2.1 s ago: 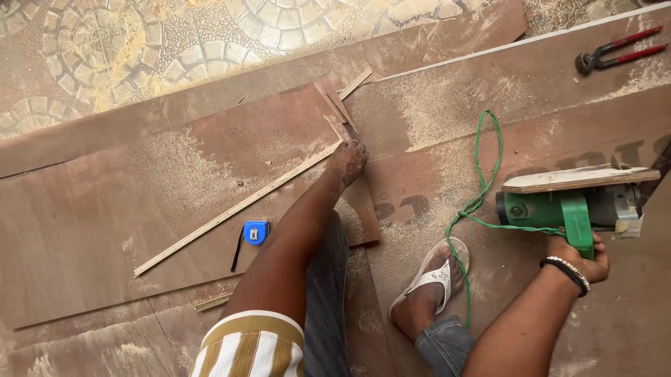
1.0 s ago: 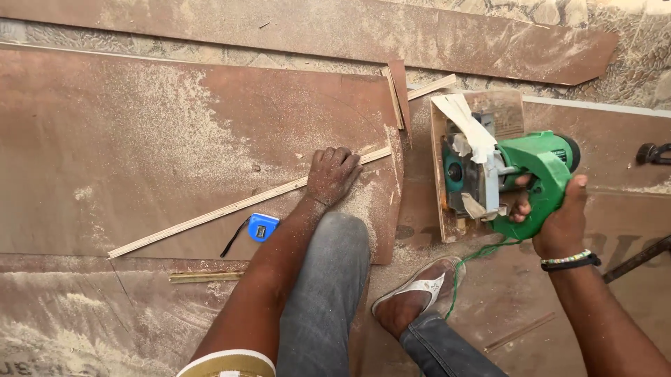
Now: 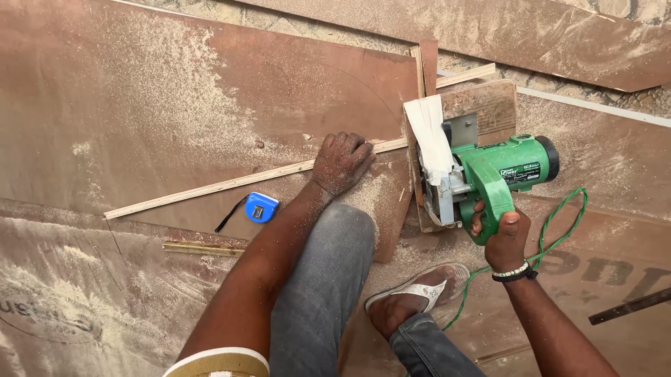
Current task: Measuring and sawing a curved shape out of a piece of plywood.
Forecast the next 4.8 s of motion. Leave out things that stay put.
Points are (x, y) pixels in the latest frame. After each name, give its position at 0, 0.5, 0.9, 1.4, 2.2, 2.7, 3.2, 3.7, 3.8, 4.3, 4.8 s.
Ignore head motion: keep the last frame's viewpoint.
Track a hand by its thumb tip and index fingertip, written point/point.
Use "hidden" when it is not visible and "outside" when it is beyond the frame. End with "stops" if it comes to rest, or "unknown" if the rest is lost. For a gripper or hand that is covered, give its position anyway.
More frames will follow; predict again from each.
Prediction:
green circular saw: (482, 170) (479, 129) (474, 97) (470, 45) (498, 137) (482, 138) (464, 83) (440, 7) outside (499, 90) (485, 118)
left hand: (371, 155)/(369, 143) (372, 153)/(369, 140) (370, 153)/(368, 141) (371, 151)/(367, 138) (374, 152)/(368, 141) (372, 149)/(367, 137) (372, 145)/(367, 131) stops
right hand: (518, 215)/(478, 206) (519, 174)/(478, 168) (520, 136)/(475, 136) (507, 74)/(462, 88) (555, 175)/(508, 176) (523, 188)/(487, 183) (509, 124)/(474, 131) (481, 27)/(449, 58) outside/(436, 29) (561, 120)/(510, 131) (537, 164)/(499, 163)

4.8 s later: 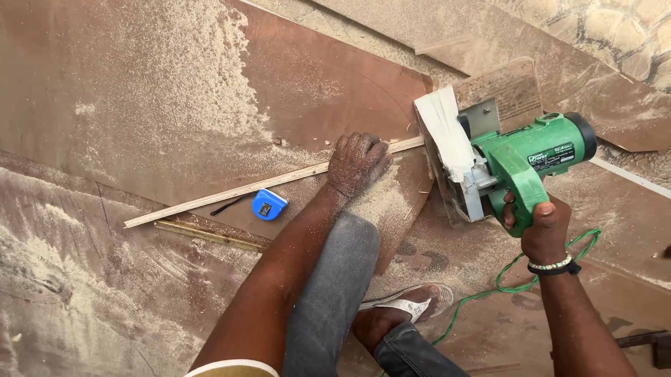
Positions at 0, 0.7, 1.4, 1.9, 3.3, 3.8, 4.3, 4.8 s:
green circular saw: (503, 155) (484, 81) (466, 0) (523, 153) (477, 54) outside (572, 89) (527, 123)
long thin plywood strip: (275, 181) (273, 178) (281, 183) (284, 188) (286, 181) (292, 175) (288, 193) (296, 190)
left hand: (387, 158)/(383, 144) (388, 155)/(384, 140) (390, 155)/(386, 140) (393, 152)/(387, 140) (395, 145)/(389, 128) (398, 143)/(394, 122) (395, 150)/(393, 132) (402, 141)/(394, 128)
right hand: (551, 208)/(509, 199) (538, 121)/(496, 128) (525, 2)/(468, 33) (583, 195)/(533, 191) (536, 92)/(504, 108) outside/(460, 31) (666, 134)/(592, 142) (593, 164)/(548, 167)

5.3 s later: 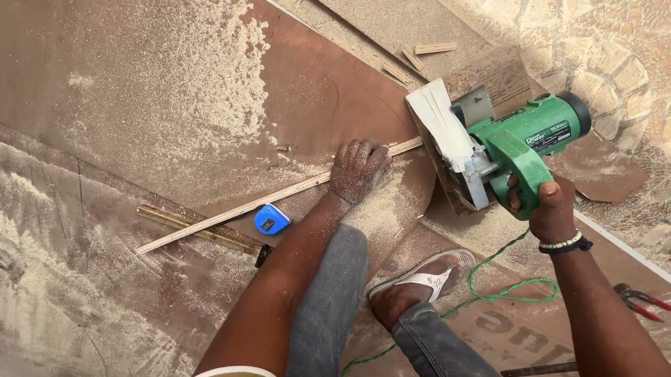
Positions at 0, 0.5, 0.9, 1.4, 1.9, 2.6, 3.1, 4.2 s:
green circular saw: (498, 141) (490, 102) (485, 73) (497, 50) (507, 121) (498, 86) (494, 67) (585, 301)
long thin plywood strip: (280, 195) (278, 192) (275, 187) (277, 192) (279, 192) (285, 193) (286, 194) (295, 210)
left hand: (387, 160)/(383, 146) (388, 159)/(385, 144) (389, 158)/(387, 142) (387, 154)/(385, 139) (389, 151)/(383, 138) (388, 143)/(381, 128) (387, 139)/(379, 127) (374, 144)/(366, 131)
right hand: (552, 185)/(512, 183) (545, 139)/(506, 146) (538, 117)/(500, 124) (560, 94)/(511, 95) (568, 166)/(526, 169) (553, 129)/(515, 135) (554, 106)/(515, 117) (598, 347)/(599, 350)

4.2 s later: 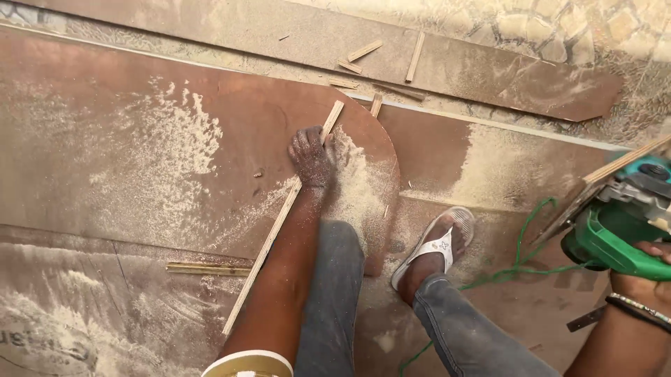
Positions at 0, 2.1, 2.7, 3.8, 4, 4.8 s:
green circular saw: (624, 215) (558, 319) stops
long thin plywood strip: (283, 215) (293, 157) (261, 144) (269, 147) (278, 162) (312, 274)
left hand: (329, 137)/(317, 129) (318, 128)/(331, 112) (304, 129)/(306, 106) (325, 143)/(316, 112) (333, 136)/(331, 122) (491, 292)/(479, 266)
right hand: (662, 257)/(663, 259) outside/(651, 367) (433, 335)/(428, 290) (373, 222)/(383, 219) (432, 248)/(443, 248) (497, 372)/(529, 334)

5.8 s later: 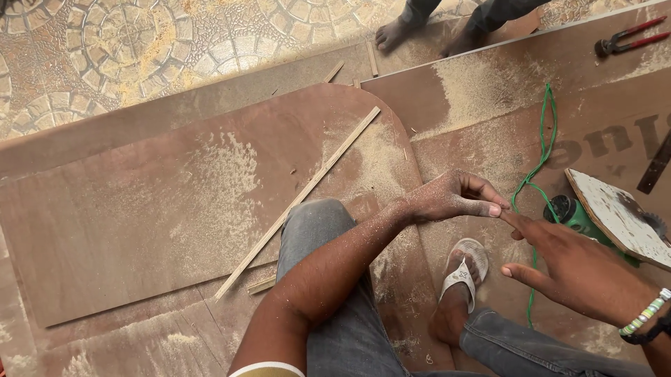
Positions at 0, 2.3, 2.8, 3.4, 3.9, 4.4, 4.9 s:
long thin plywood strip: (298, 201) (271, 233) (240, 235) (216, 189) (219, 217) (212, 206) (219, 202)
red pen: hidden hidden (554, 334) (393, 234) (405, 224) (363, 145) (346, 145)
left hand: (497, 214)/(504, 211) (328, 189)/(313, 169) (318, 175)/(314, 170) (327, 218)/(320, 203) (304, 169)/(295, 164) (303, 167)/(293, 161) (302, 162)/(293, 156)
right hand: (507, 270)/(511, 212) outside (520, 326)/(518, 314) (379, 231)/(376, 219) (392, 216)/(390, 208) (349, 142)/(347, 137) (339, 145)/(334, 137)

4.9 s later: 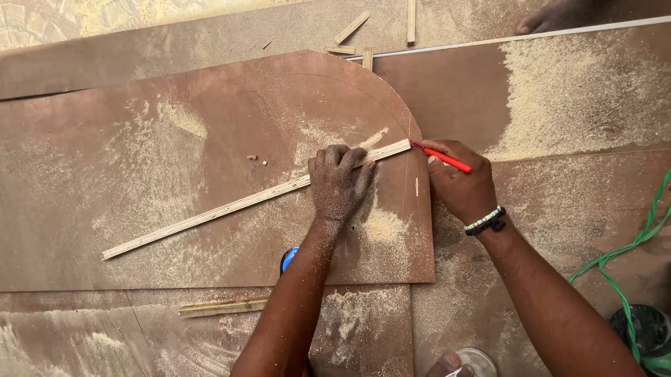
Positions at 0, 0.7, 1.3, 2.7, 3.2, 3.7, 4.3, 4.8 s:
long thin plywood strip: (258, 198) (254, 192) (256, 192) (254, 194) (255, 194) (256, 196) (246, 180) (251, 196)
red pen: (443, 158) (442, 171) (440, 178) (440, 198) (441, 199) (461, 210) (497, 283) (595, 159)
left hand: (372, 163)/(361, 152) (375, 169)/(365, 162) (376, 175)/(366, 166) (378, 183)/(368, 175) (378, 183)/(368, 176) (379, 185)/(370, 176) (380, 201)/(373, 188) (375, 170)/(368, 160)
right hand: (432, 157)/(428, 141) (434, 173)/(427, 155) (431, 179)/(425, 161) (431, 196)/(428, 178) (432, 199)/(428, 181) (448, 208)/(446, 188) (484, 279)/(485, 260) (573, 161)/(597, 139)

